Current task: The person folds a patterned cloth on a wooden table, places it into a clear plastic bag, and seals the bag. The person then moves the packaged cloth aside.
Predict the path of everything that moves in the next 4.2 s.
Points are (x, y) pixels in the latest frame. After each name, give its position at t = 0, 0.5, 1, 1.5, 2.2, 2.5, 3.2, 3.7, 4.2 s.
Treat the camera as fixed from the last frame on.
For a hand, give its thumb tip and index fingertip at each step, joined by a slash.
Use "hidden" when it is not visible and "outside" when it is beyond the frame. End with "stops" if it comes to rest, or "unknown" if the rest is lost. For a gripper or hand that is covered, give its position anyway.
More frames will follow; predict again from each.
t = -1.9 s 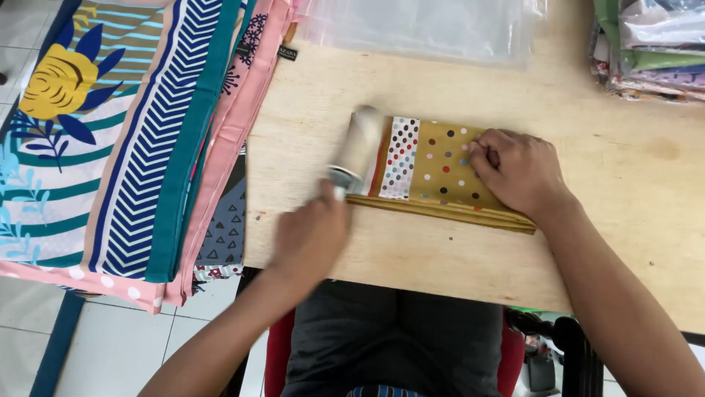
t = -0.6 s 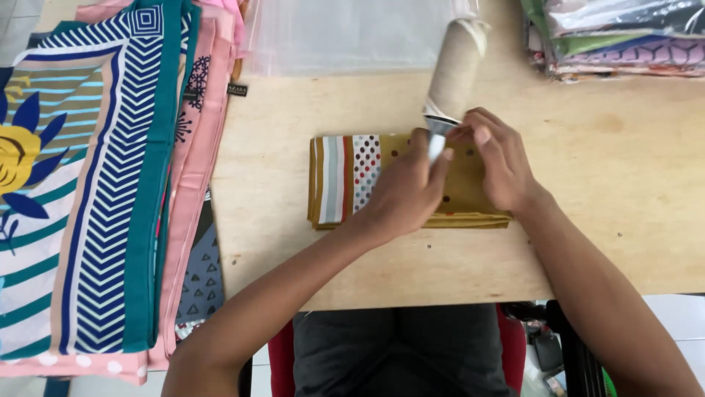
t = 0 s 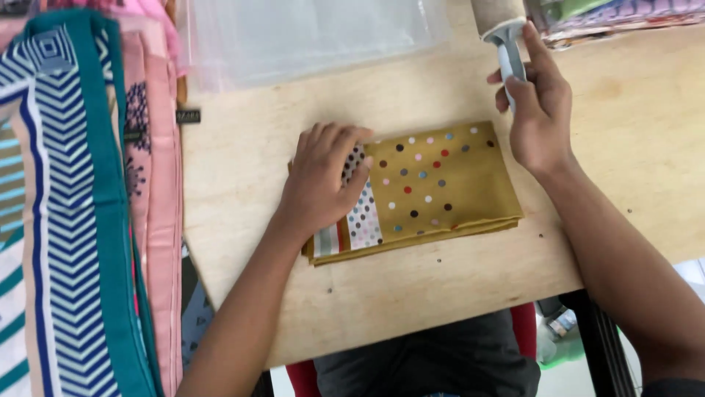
lint roller: (504, 39) (486, 25) (499, 30) (502, 34) (508, 43) stops
mustard polka-dot cloth: (413, 190) (413, 190) (413, 190) (397, 195) (401, 200) (393, 196) (401, 196) stops
left hand: (370, 159)/(371, 139) (396, 183)/(404, 156) (528, 233)/(528, 195) (521, 210)/(525, 210) (497, 185)/(510, 188) (496, 195)/(510, 211) (481, 209)/(516, 180) (477, 201)/(487, 175) (459, 225)/(504, 192)
right hand: (514, 78)/(528, 25) (495, 68)/(475, 35) (497, 70)/(480, 50) (493, 63)/(472, 53) (544, 130)/(536, 119) (482, 227)/(507, 203) (489, 226)/(512, 193) (477, 227)/(473, 222) (487, 226)/(476, 215)

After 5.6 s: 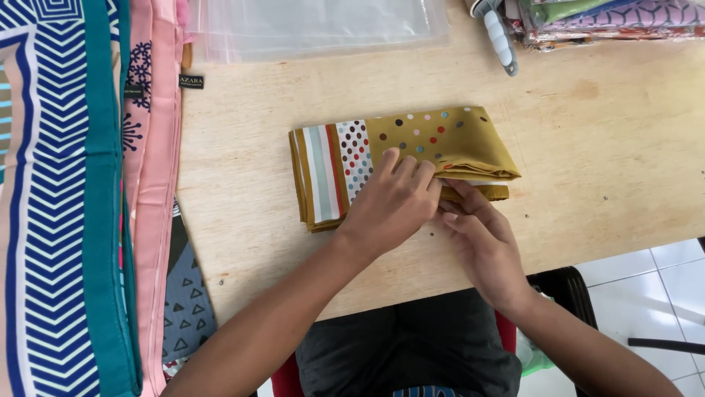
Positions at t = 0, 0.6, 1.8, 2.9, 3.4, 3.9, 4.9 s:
mustard polka-dot cloth: (402, 160) (399, 162) (408, 162) (484, 156) (540, 211) (600, 270) (439, 255)
clear plastic zip bag: hidden hidden (340, 9) (324, 85) (343, 148) (350, 155) (380, 143)
left hand: (420, 185)/(421, 189) (427, 199)/(425, 202) (311, 15)/(339, 20) (264, 155)/(281, 132) (355, 239)/(347, 269) (371, 244)/(376, 229) (371, 244)/(397, 185)
right hand: (449, 216)/(441, 175) (440, 172)/(437, 198) (441, 167)/(461, 208) (535, 151)/(535, 155) unknown

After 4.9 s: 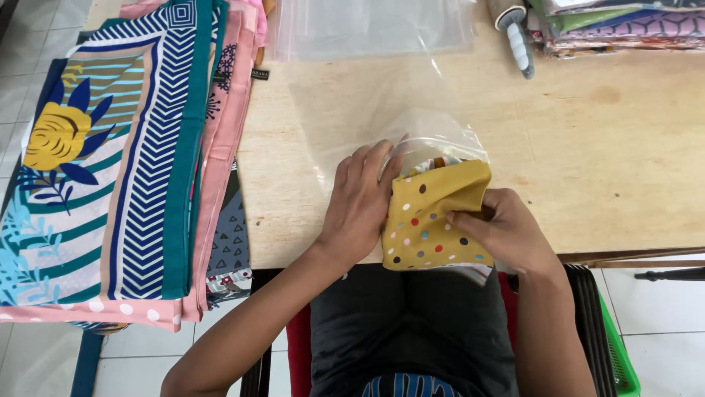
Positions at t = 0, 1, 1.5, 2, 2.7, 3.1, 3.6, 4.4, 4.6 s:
mustard polka-dot cloth: (436, 218) (432, 216) (409, 160) (417, 113) (397, 121) (407, 109) (381, 123) (343, 123) (355, 120)
clear plastic zip bag: (391, 116) (413, 107) (411, 111) (406, 131) (394, 129) (399, 125) (385, 126) (358, 134) (365, 131)
left hand: (380, 204)/(401, 149) (394, 192)/(449, 172) (383, 216)/(378, 129) (401, 253)/(407, 166) (405, 235)/(418, 183) (419, 233)/(423, 179) (407, 234)/(404, 180) (402, 234)/(400, 187) (401, 232)/(410, 203)
right hand: (449, 218)/(442, 216) (407, 171)/(414, 166) (382, 105)/(394, 101) (406, 63)/(389, 48) (357, 106)/(351, 70) (365, 95)/(374, 110) (308, 133)/(308, 125) (311, 92)/(312, 63) (350, 103)/(351, 71)

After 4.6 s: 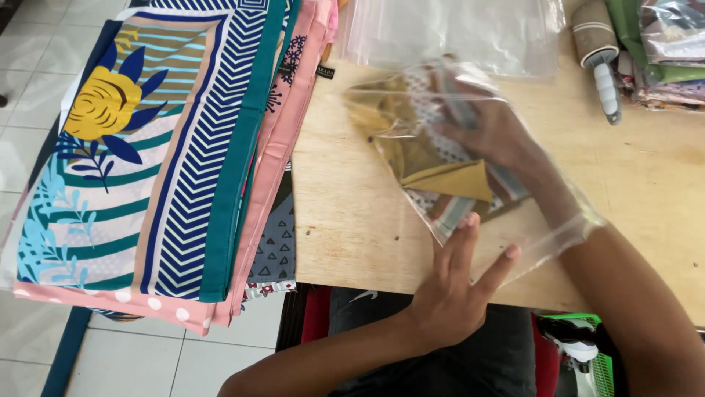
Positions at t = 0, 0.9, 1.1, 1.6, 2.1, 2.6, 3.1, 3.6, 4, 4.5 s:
mustard polka-dot cloth: (435, 143) (475, 141) (480, 141) (490, 143) (494, 144) (476, 138) (479, 146) (481, 151) (470, 153) (484, 153)
clear plastic zip bag: (463, 163) (497, 152) (503, 155) (513, 162) (512, 162) (501, 161) (509, 169) (505, 173) (498, 180) (504, 179)
left hand: (483, 278)/(512, 253) (501, 273)/(526, 242) (491, 277)/(524, 245) (504, 280)/(527, 251) (511, 295)/(523, 250) (515, 298)/(543, 262) (517, 295)/(530, 255) (514, 297)/(533, 258) (502, 294)/(520, 249) (490, 276)/(525, 260)
right hand: (437, 126)/(440, 90) (407, 147)/(402, 110) (411, 144)/(415, 108) (451, 121)/(455, 120) (427, 121)/(433, 96) (416, 175)/(410, 131) (484, 249)/(459, 191) (483, 241)/(458, 205) (511, 188)/(471, 176) (534, 194)/(534, 175)

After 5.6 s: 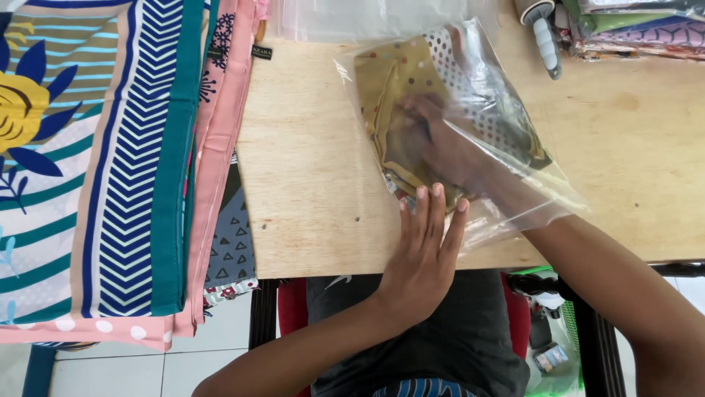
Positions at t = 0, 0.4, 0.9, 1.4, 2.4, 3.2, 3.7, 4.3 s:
clear plastic zip bag: (457, 138) (454, 132) (457, 131) (464, 133) (468, 133) (469, 134) (467, 135) (470, 129)
left hand: (439, 238)/(469, 203) (457, 244)/(464, 204) (461, 249)/(475, 209) (459, 248)/(479, 212) (451, 242)/(474, 212) (452, 244)/(471, 211) stops
right hand: (409, 126)/(402, 102) (368, 125)/(351, 95) (366, 124)/(354, 89) (401, 79)/(416, 49) (419, 81)/(443, 33) (432, 92)/(453, 45) (443, 84)/(439, 89) (417, 134)/(424, 86)

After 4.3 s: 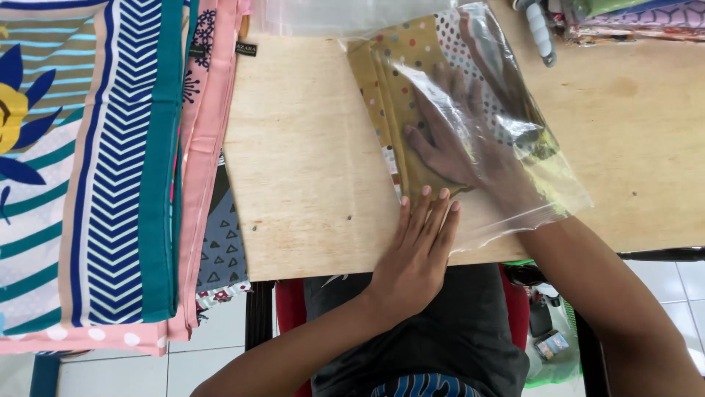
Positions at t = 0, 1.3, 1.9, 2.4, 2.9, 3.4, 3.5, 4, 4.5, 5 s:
mustard polka-dot cloth: (446, 105) (445, 105) (447, 105) (447, 112) (447, 112) (447, 112) (447, 112) (442, 131) (409, 147) (412, 139)
clear plastic zip bag: (463, 124) (463, 120) (466, 129) (459, 133) (459, 133) (459, 133) (459, 133) (458, 141) (433, 148) (435, 139)
left hand: (449, 244)/(458, 207) (471, 246)/(471, 200) (470, 256)/(479, 209) (449, 198)/(462, 151) (406, 83)/(409, 40) (406, 80)/(410, 36) (406, 82)/(411, 39) (395, 123)/(372, 82) (358, 45)/(347, 6) (360, 49)/outside
right hand: (407, 130)/(413, 80) (401, 54)/(451, 7) (432, 136)/(443, 82) (563, 173)/(531, 127) (433, 87)/(432, 37) (434, 82)/(432, 30) (435, 85)/(433, 33) (443, 93)/(440, 38) (379, 45)/outside (370, 51)/(396, 2)

